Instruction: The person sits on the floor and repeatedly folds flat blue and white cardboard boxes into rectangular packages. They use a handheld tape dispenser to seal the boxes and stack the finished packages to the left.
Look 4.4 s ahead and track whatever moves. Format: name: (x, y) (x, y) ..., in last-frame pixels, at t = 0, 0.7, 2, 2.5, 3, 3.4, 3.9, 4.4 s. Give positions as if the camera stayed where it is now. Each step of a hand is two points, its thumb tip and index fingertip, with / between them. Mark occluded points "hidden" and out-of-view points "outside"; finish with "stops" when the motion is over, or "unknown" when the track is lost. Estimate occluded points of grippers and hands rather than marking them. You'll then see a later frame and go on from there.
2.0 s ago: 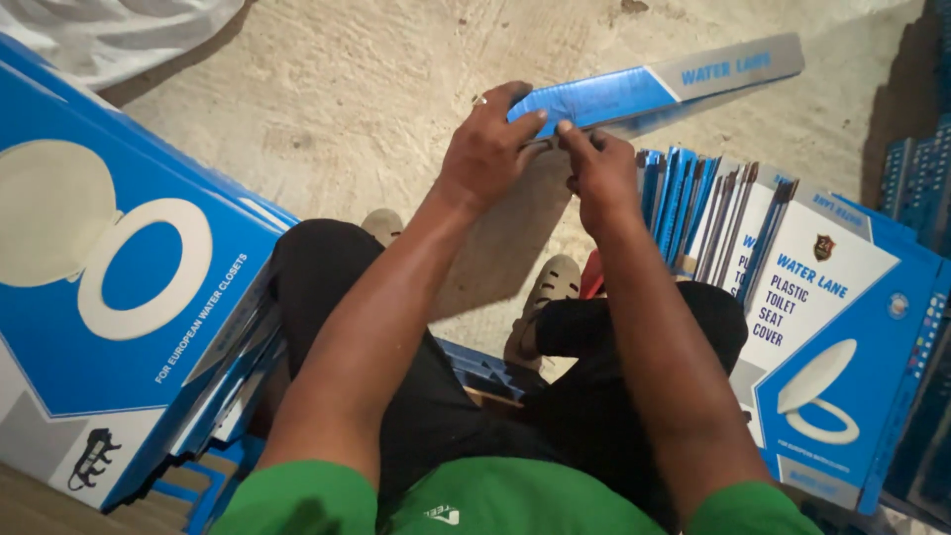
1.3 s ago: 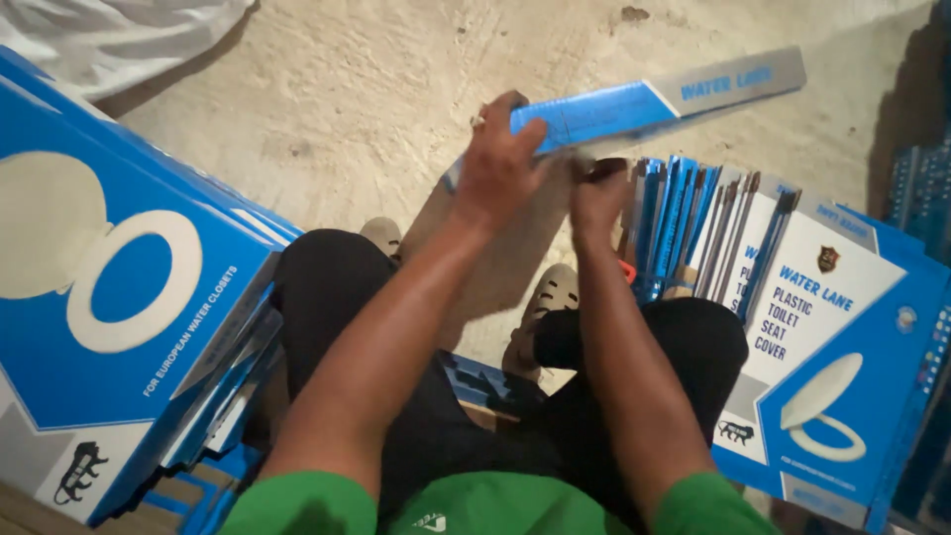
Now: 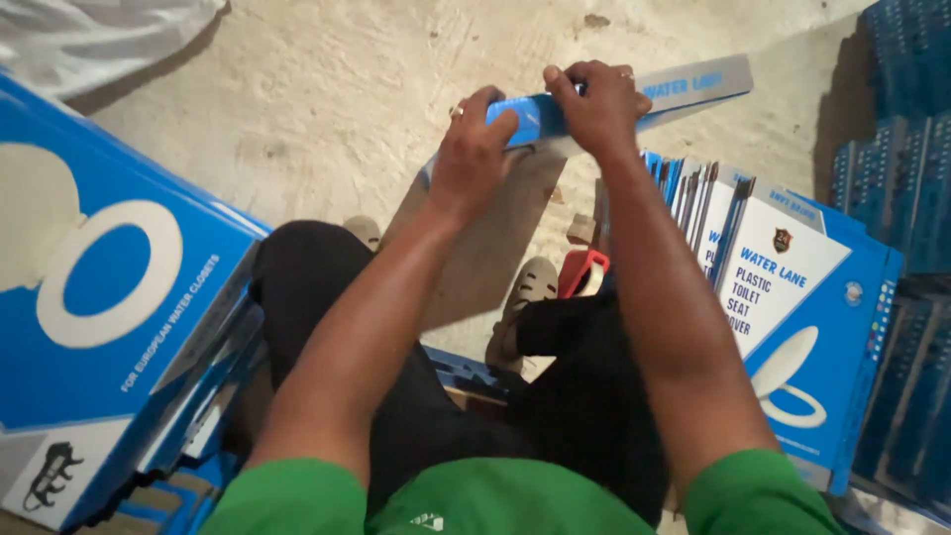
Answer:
blue and white cardboard box: (594, 116) (588, 119) (607, 157) (538, 61) (16, 158) outside outside outside
left hand: (523, 153)/(514, 121) (517, 150)/(501, 109) (560, 140)/(559, 118) (446, 91)/(426, 26) (241, 247)/(221, 221) (243, 261)/(243, 251) (211, 270)/(219, 248) (266, 251)/(263, 249)
right hand: (546, 77)/(563, 88) (532, 74)/(535, 70) (660, 221)/(659, 212) (665, 220)/(664, 208) (627, 210)/(625, 200) (608, 192)/(607, 191) (601, 203)/(607, 201) (670, 208)/(671, 204)

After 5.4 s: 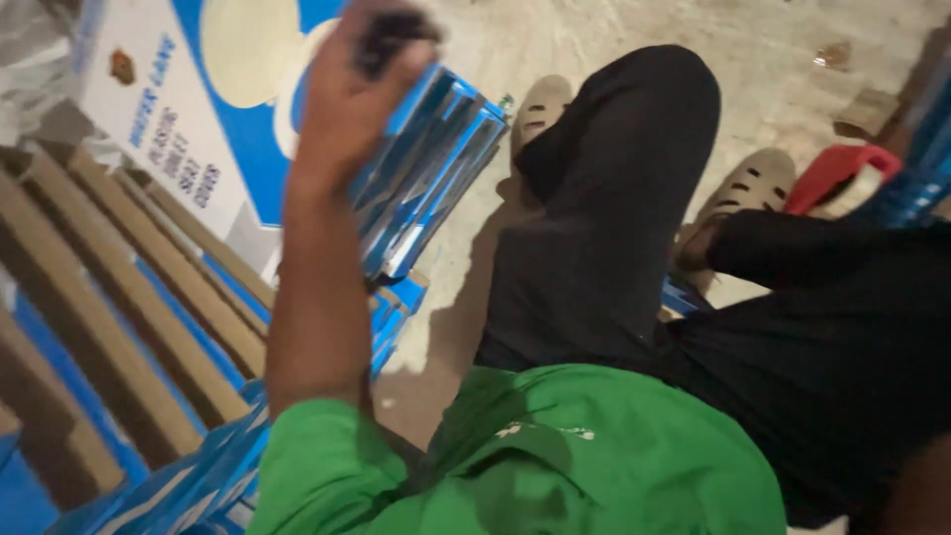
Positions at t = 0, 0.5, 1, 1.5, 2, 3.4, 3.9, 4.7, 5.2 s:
blue and white cardboard box: hidden outside outside outside hidden (170, 163) (104, 192) (109, 111) hidden
left hand: (422, 63)/(412, 39) (535, 30)/(531, 19) (642, 123)/(630, 90) outside outside outside outside outside (577, 28)/outside
right hand: (790, 237)/(823, 212) (865, 299)/(901, 286) outside outside outside unknown

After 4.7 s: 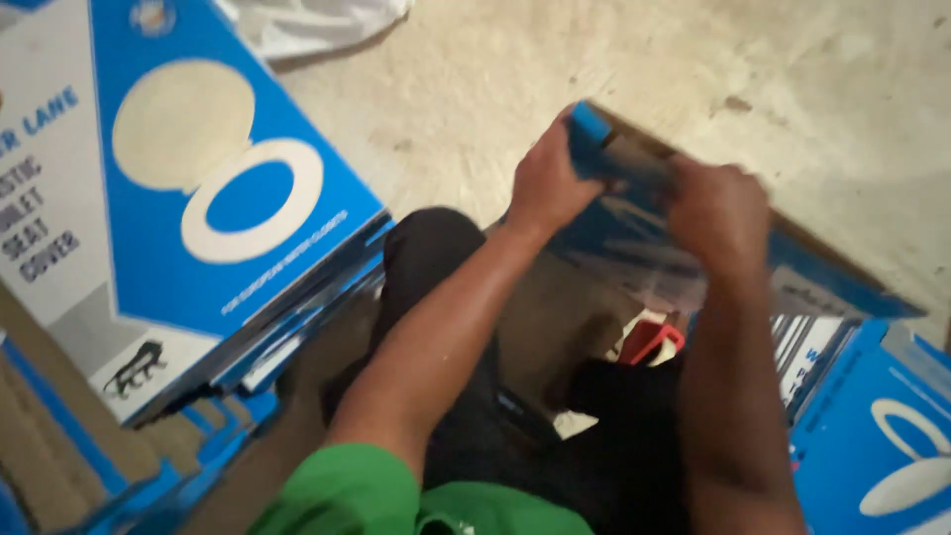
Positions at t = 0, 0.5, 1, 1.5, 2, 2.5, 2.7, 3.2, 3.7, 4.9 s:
blue and white cardboard box: (698, 238) (708, 242) (683, 239) (662, 237) (662, 229) (670, 220) (674, 225) (674, 232) (670, 236) (690, 254)
left hand: (621, 181)/(576, 100) (614, 201)/(594, 110) (593, 185)/(594, 121) (576, 171)/(580, 120) (570, 146)/(576, 105) (591, 136)/(567, 75) (602, 138)/(587, 101) (599, 123)/(561, 102) (598, 147)/(586, 118) (654, 232)/(719, 194)
right hand: (661, 197)/(673, 177) (650, 201)/(654, 185) (731, 219)/(780, 169) (797, 298)/(829, 252) (789, 281)/(837, 266) (802, 269)/(865, 251) (804, 261)/(830, 248) (814, 258)/(843, 266) (766, 243)/(832, 209) (723, 270)/(818, 229)

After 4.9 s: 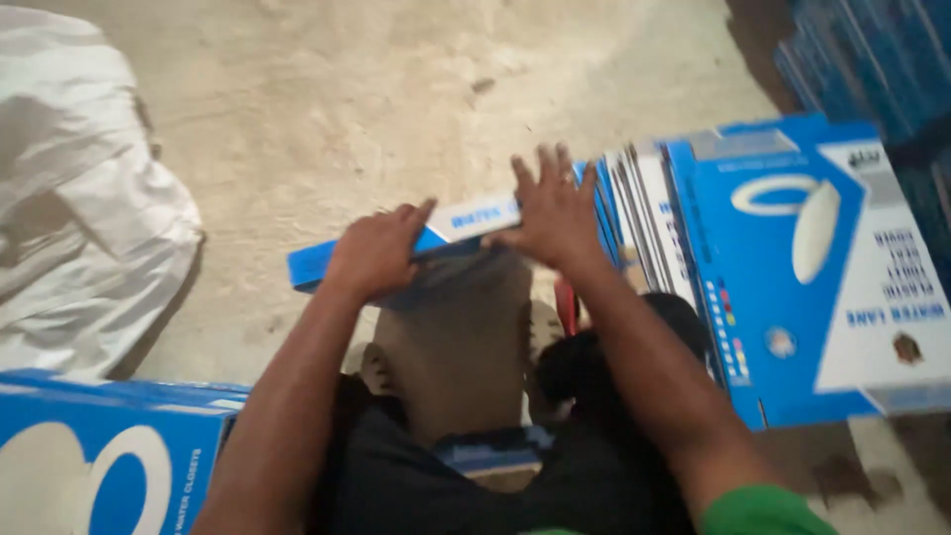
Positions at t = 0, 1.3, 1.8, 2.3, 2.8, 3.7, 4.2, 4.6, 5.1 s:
blue and white cardboard box: (453, 253) (458, 232) (457, 239) (452, 237) (449, 235) (443, 247) (439, 242) (448, 254) (435, 256)
left hand: (416, 263)/(429, 200) (450, 227)/(450, 179) (450, 242)/(450, 198) (444, 243)/(446, 200) (444, 241)/(448, 198) (422, 245)/(424, 206) (437, 242)/(439, 203) (466, 244)/(489, 206) (459, 244)/(483, 213)
right hand: (483, 241)/(509, 159) (588, 378)/(604, 368) (569, 332)/(577, 329) (573, 323)/(579, 328) (573, 325)/(581, 338) (583, 339)/(579, 342) (581, 349)/(585, 354) (628, 241)/(623, 240) (521, 213)/(523, 221)

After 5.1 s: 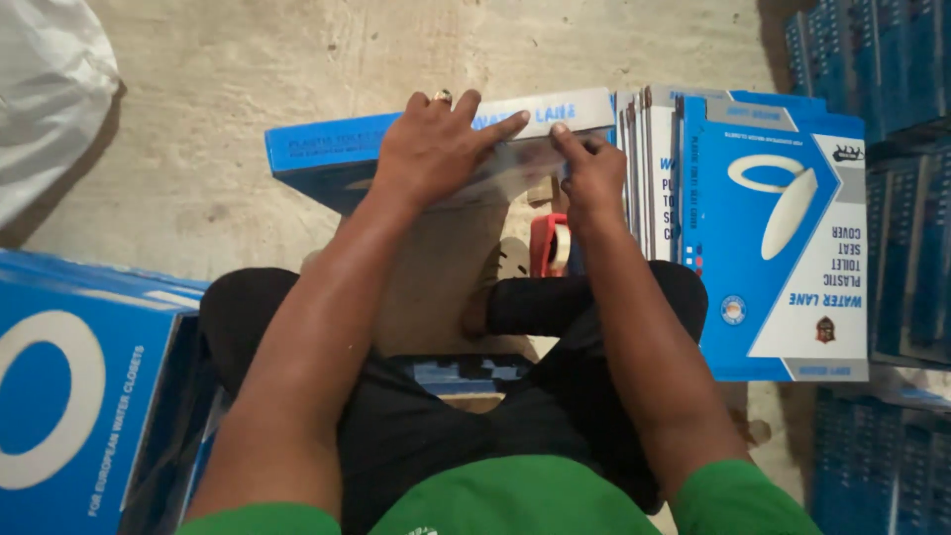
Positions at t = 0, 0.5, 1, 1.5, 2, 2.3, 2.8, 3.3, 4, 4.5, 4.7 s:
blue and white cardboard box: (453, 156) (451, 158) (454, 158) (456, 158) (485, 151) (493, 134) (474, 128) (472, 133) (459, 139) (454, 144) (441, 138)
left hand: (488, 148)/(526, 118) (481, 148)/(528, 125) (480, 151)/(523, 130) (482, 160)/(515, 127) (414, 174)/(429, 113) (404, 162)/(403, 111) (375, 160)/(366, 137) (369, 168)/(365, 144) (365, 172)/(365, 147) (359, 172)/(360, 148) (350, 169)/(351, 143)
right hand: (561, 132)/(557, 142) (544, 172)/(610, 131) (578, 98)/(590, 92) (544, 155)/(564, 94) (603, 123)/(628, 55) (629, 202)/(640, 190) (576, 285)/(586, 279) (563, 271)/(569, 269) (567, 264)/(572, 265) (572, 262)/(570, 271) (575, 272)/(571, 275)

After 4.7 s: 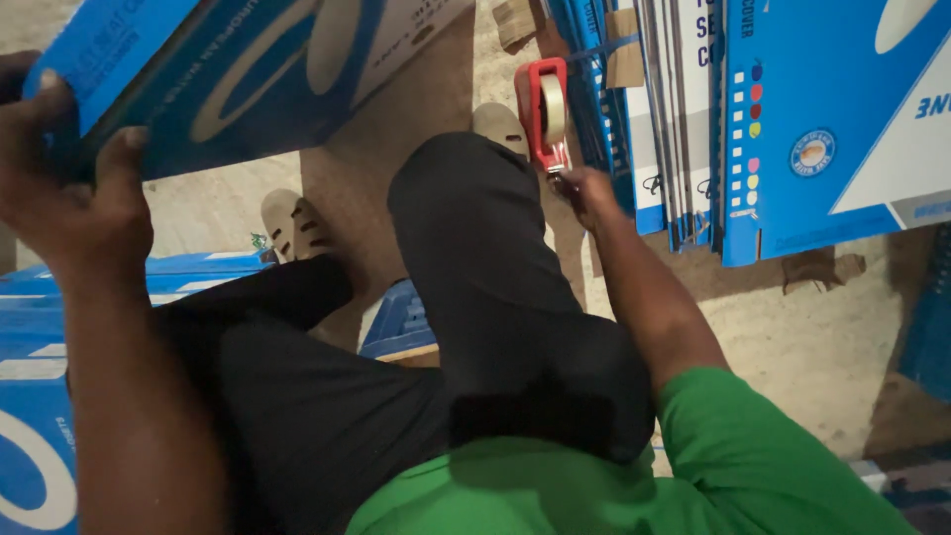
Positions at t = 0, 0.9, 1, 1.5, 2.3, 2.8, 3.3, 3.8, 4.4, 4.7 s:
blue and white cardboard box: (253, 62) (241, 66) (258, 49) (206, 64) (199, 27) (172, 53) (164, 68) outside outside outside
left hand: (127, 153)/(84, 124) (131, 143)/(58, 102) (148, 136)/(80, 86) (141, 121)/(86, 78) (178, 122)/(102, 99) (164, 123)/(80, 88) (177, 114)/(80, 64) outside outside (83, 503)/outside
right hand: (564, 169)/(559, 173) (569, 191)/(571, 194) (589, 183)/(590, 187) (220, 100)/(251, 109) (232, 63)/(263, 65) (135, 52)/outside (424, 118)/(437, 95) (435, 171)/(446, 152) (422, 188)/(432, 155) (412, 197)/(426, 156)

